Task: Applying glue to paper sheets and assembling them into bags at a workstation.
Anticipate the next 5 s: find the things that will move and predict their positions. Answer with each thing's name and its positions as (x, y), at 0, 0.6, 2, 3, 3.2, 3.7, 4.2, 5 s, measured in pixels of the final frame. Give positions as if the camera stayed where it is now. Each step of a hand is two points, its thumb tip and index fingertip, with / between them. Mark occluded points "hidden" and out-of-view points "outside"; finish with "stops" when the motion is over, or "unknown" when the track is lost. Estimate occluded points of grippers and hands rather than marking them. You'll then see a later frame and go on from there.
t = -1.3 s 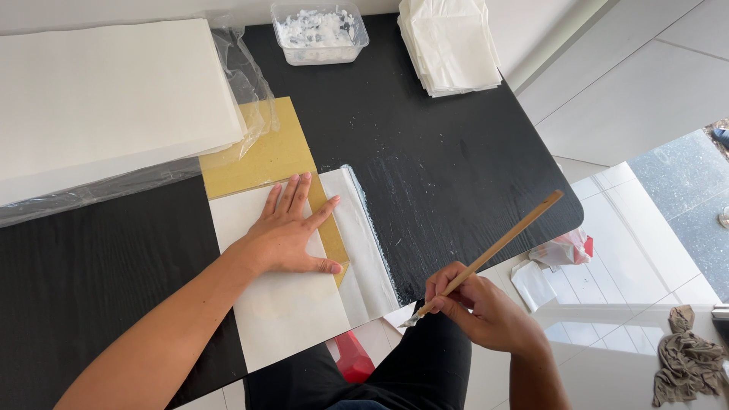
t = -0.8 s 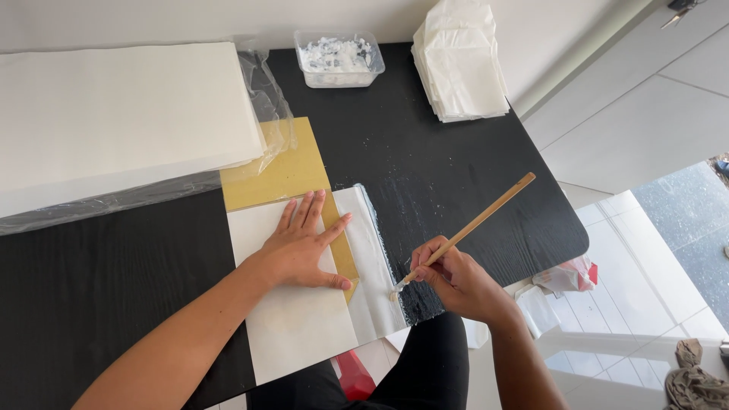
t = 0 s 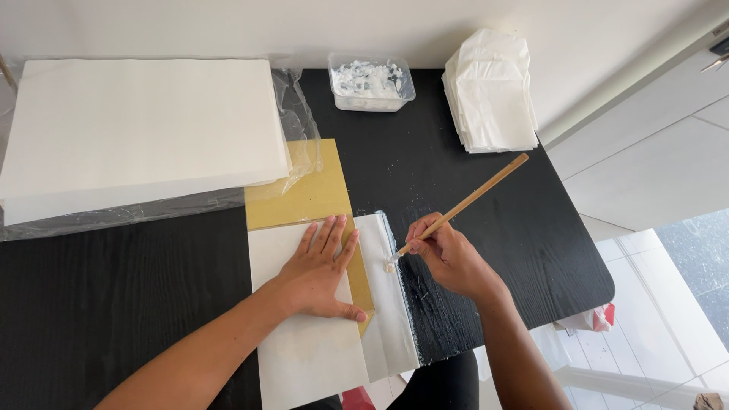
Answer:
wooden glue brush: (458, 210) (436, 174) (484, 329) (449, 204) (442, 192) (458, 225) (486, 287) (556, 315)
right hand: (413, 242)/(418, 239) (396, 197)/(402, 195) (440, 358)/(440, 360) (404, 226)/(409, 222) (400, 214)/(405, 210) (407, 229)/(414, 226) (427, 303)/(434, 300) (472, 335)/(476, 330)

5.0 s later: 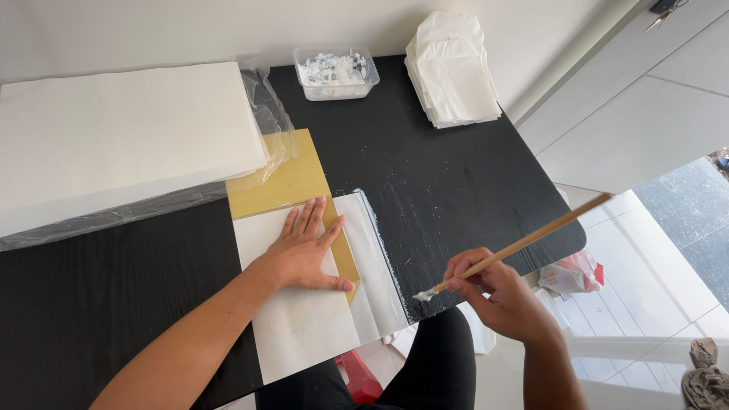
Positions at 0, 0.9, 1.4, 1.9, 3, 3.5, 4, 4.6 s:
wooden glue brush: (515, 246) (433, 64) (390, 77) stops
folded white paper sheet: (319, 293) (319, 293) (319, 293) (319, 293) (320, 280) (319, 277) (320, 280) (315, 285)
left hand: (354, 288)/(344, 215) (352, 286)/(346, 215) (354, 285)/(338, 208) (354, 287)/(333, 206) (314, 303)/(289, 225) (318, 301)/(291, 224) (320, 303)/(299, 221) (321, 306)/(306, 224)
right hand: (452, 285)/(455, 280) (412, 58)/(408, 56) (369, 80)/(377, 81) (356, 186)/(337, 190) (340, 210)/(328, 189) (350, 226)/(357, 170) (346, 245)/(363, 202) (339, 247)/(356, 206)

